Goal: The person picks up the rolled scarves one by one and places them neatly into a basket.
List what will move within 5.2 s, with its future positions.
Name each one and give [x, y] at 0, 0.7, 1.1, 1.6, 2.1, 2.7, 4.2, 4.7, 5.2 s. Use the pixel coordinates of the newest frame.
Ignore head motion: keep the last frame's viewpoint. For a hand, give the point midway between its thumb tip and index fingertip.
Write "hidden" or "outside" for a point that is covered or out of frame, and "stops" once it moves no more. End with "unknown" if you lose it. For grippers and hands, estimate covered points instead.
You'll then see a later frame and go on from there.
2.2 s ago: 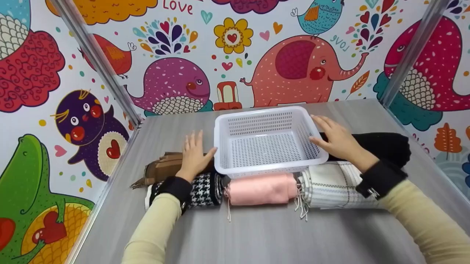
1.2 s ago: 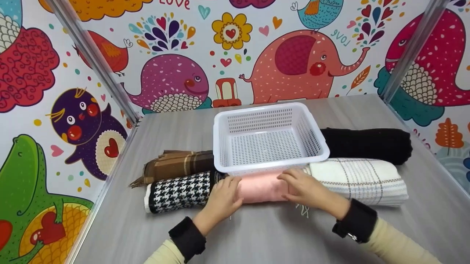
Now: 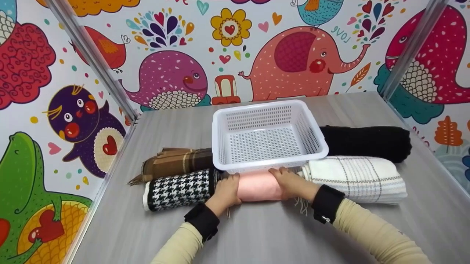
pink rolled scarf: [259, 186] [259, 186] [260, 187] [261, 186] [264, 183] [269, 151] [260, 134] [258, 142] [260, 142]
left hand: [239, 193] [239, 193] [239, 194] [239, 194] [238, 190] [241, 158] unknown
right hand: [273, 187] [272, 188] [273, 190] [276, 187] [284, 182] [294, 153] [274, 130] [275, 142] [274, 118]

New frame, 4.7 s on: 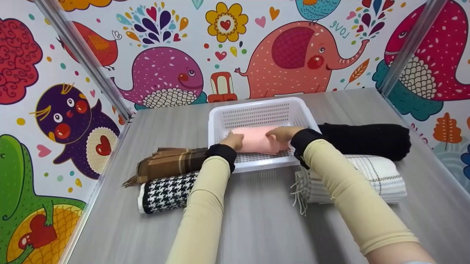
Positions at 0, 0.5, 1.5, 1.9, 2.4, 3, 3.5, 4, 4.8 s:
white plaid rolled scarf: [352, 180] [352, 180] [352, 180] [351, 181] [349, 182] [318, 192] [285, 197] [272, 198] [271, 197]
right hand: [272, 140] [272, 116] [375, 169] [374, 175] [374, 176] [340, 185] [304, 189] [293, 188] [292, 184]

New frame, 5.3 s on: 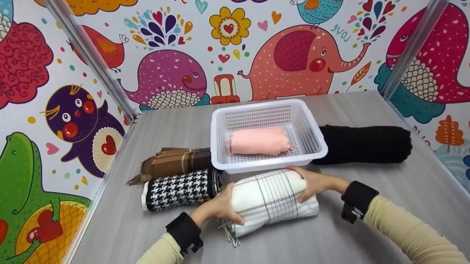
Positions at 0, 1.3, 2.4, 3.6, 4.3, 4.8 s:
white plaid rolled scarf: [272, 199] [273, 190] [268, 137] [266, 147] stops
left hand: [240, 206] [238, 193] [239, 139] [237, 154] [223, 137] [178, 184]
right hand: [293, 187] [301, 179] [295, 134] [289, 146] [306, 129] [345, 159]

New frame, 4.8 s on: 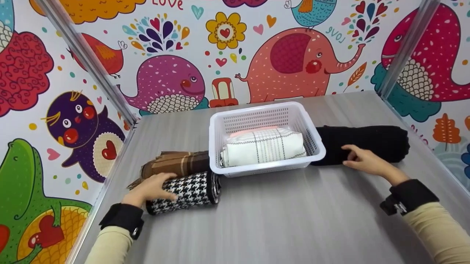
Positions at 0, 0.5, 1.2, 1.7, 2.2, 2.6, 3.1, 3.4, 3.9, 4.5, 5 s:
black-and-white houndstooth rolled scarf: [183, 193] [183, 193] [205, 199] [245, 198] [269, 197] [274, 198] stops
left hand: [178, 187] [175, 198] [197, 202] [234, 201] [257, 200] [263, 199] [253, 201] stops

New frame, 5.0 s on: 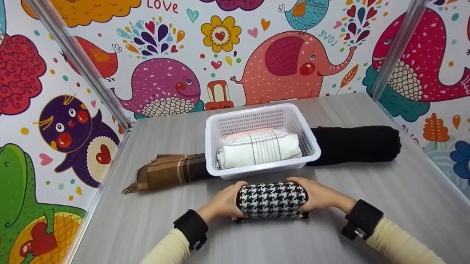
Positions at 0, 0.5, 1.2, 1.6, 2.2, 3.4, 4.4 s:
black-and-white houndstooth rolled scarf: [271, 200] [272, 191] [253, 127] [250, 121] stops
left hand: [247, 204] [244, 196] [229, 133] [229, 127] [235, 128] [242, 138] [193, 154]
right hand: [293, 198] [295, 189] [277, 124] [272, 117] [267, 123] [264, 133] [336, 132]

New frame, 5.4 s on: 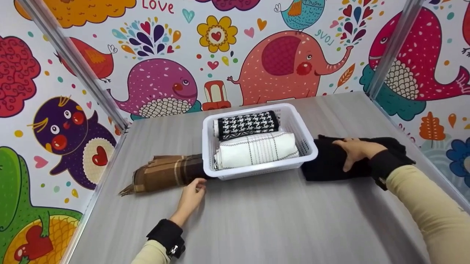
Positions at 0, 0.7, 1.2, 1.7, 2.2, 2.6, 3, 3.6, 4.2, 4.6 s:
black rolled scarf: [355, 158] [356, 180] [343, 194] [315, 200] [285, 203] [280, 204] stops
left hand: [204, 189] [206, 190] [210, 192] [215, 193] [230, 192] [240, 199] [241, 197] [253, 200] stops
right hand: [338, 160] [343, 185] [333, 199] [301, 206] [268, 207] [262, 206] [297, 197] [306, 197] [304, 193] [303, 194]

